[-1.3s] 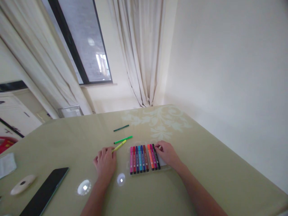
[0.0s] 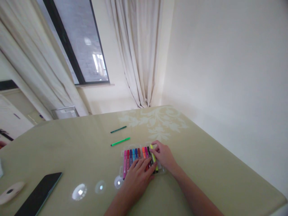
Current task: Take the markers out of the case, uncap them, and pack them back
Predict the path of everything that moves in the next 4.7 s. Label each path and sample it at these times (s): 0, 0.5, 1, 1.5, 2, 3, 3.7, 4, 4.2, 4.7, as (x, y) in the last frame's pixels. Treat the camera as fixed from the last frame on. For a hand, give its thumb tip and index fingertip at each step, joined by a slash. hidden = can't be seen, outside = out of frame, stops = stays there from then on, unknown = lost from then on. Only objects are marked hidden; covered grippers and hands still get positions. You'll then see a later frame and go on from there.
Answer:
bright green marker: (121, 142) (121, 142) (121, 143) (127, 146) (160, 151) (158, 158) stops
dark green marker: (118, 130) (118, 130) (118, 130) (118, 130) (118, 130) (118, 130) (142, 137) (156, 151) (160, 151) (159, 156)
left hand: (152, 175)/(157, 163) (153, 175)/(156, 163) (117, 151)/(116, 145) (124, 153)/(124, 151) (154, 175)/(159, 164) (122, 139)/(121, 132) (135, 142)/(136, 141) (153, 162)/(156, 153) (159, 171)/(163, 162) (159, 173)/(164, 166)
right hand: (151, 150)/(150, 146) (152, 149)/(153, 155) (151, 151)/(152, 154) (148, 149)/(148, 153) (156, 140)/(155, 144) (154, 149)/(153, 149) (154, 140)/(152, 140) (155, 140)/(153, 141) (156, 144)/(154, 145) (156, 147)/(155, 150)

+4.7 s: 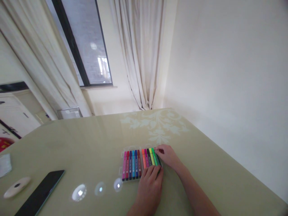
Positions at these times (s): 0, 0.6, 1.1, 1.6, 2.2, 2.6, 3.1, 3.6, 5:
clear plastic marker case: (142, 164) (141, 163) (142, 161) (139, 157) (137, 156) (136, 155) (139, 158) (140, 158) (154, 149)
pink and red markers: (126, 166) (126, 166) (128, 158) hidden hidden hidden hidden hidden hidden
left hand: (159, 176)/(164, 169) (132, 159)/(130, 151) (122, 155)/(126, 149) (139, 167)/(138, 152) (139, 164)/(139, 152) (138, 163)/(138, 153) (140, 165)/(141, 154) (141, 165)/(142, 154) (144, 172)/(149, 168)
right hand: (155, 150)/(154, 153) (158, 147)/(158, 151) (153, 144)/(151, 148) (145, 157)/(140, 150) (141, 164)/(133, 159) (140, 166)/(131, 159) (151, 152)/(145, 142) (150, 152)/(144, 145) (150, 154)/(150, 146)

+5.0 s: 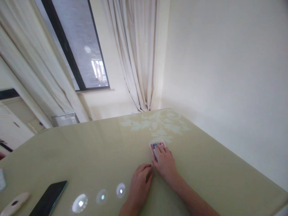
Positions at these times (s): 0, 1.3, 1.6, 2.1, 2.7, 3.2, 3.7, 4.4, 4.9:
clear plastic marker case: (158, 150) (180, 143) (180, 143) (180, 143) (180, 143) (180, 143) (175, 142) (138, 159) (135, 160)
left hand: (151, 174)/(155, 169) (146, 164)/(138, 175) (145, 163)/(135, 175) (144, 163)/(135, 175) (144, 162)/(135, 174) (145, 163)/(136, 174) (144, 161)/(136, 171) (138, 158)/(136, 153) (141, 168)/(135, 154)
right hand: (155, 155)/(154, 147) (160, 150)/(158, 151) (159, 150)/(159, 150) (157, 150)/(158, 150) (156, 150)/(157, 150) (166, 139)/(172, 135) (166, 138)/(175, 136) (140, 156)/(143, 147) (143, 156)/(141, 151)

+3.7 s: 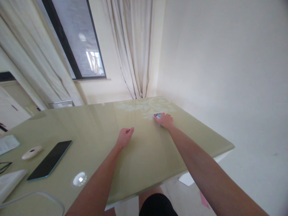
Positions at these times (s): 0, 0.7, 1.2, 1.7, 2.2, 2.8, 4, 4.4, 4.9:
clear plastic marker case: (161, 118) (130, 127) (128, 128) (130, 124) (131, 125) (131, 124) (133, 127) (133, 126) (150, 126)
left hand: (134, 127)/(128, 135) (130, 126)/(129, 124) (132, 135)/(127, 125) (130, 127)/(131, 122) (131, 130)/(132, 122) (130, 131)/(130, 124) (131, 123)/(130, 122) (130, 123)/(128, 121) (126, 129)/(126, 126)
right hand: (155, 115)/(163, 115) (131, 127)/(135, 121) (134, 127)/(133, 124) (133, 121)/(135, 120) (134, 121)/(137, 120) (135, 121)/(137, 120) (133, 121)/(133, 120) (132, 123)/(132, 119) (157, 114)/(156, 114)

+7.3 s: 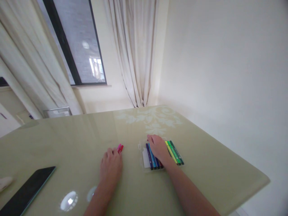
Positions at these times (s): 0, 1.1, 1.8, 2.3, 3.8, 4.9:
pink and red markers: (118, 151) (104, 156) stops
purple and light blue markers: (151, 157) (151, 156) (129, 146) (112, 149) (98, 156) (98, 156)
dark blue and brown markers: (158, 162) (158, 162) (158, 162) (158, 162) (145, 156) (105, 161)
orange and magenta markers: (162, 152) (162, 152) (162, 152) hidden hidden (161, 158)
left hand: (118, 153)/(117, 154) (149, 170)/(146, 157) (128, 151)/(127, 143) (116, 151)/(110, 153) (144, 161)/(141, 146) (147, 170)/(145, 156)
right hand: (149, 135)/(148, 142) (144, 135)/(150, 144) (144, 134)/(141, 138) (149, 134)/(151, 142) (147, 132)/(149, 143) (152, 134)/(154, 141)

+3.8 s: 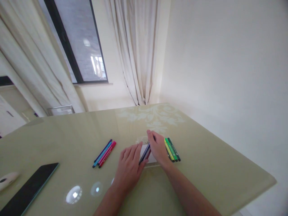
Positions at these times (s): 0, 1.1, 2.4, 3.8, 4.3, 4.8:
dark blue and brown markers: (145, 154) (106, 158) (106, 158) hidden hidden hidden
orange and magenta markers: hidden (162, 156) (143, 151) (116, 147) (115, 147) (114, 147)
left hand: (144, 159)/(142, 144) (147, 167)/(146, 154) (141, 156)/(143, 150) (114, 152)/(118, 145) (115, 149)/(112, 143) (114, 148)/(105, 144)
right hand: (148, 131)/(150, 141) (154, 132)/(156, 139) (137, 138)/(142, 147) (158, 132)/(160, 138) stops

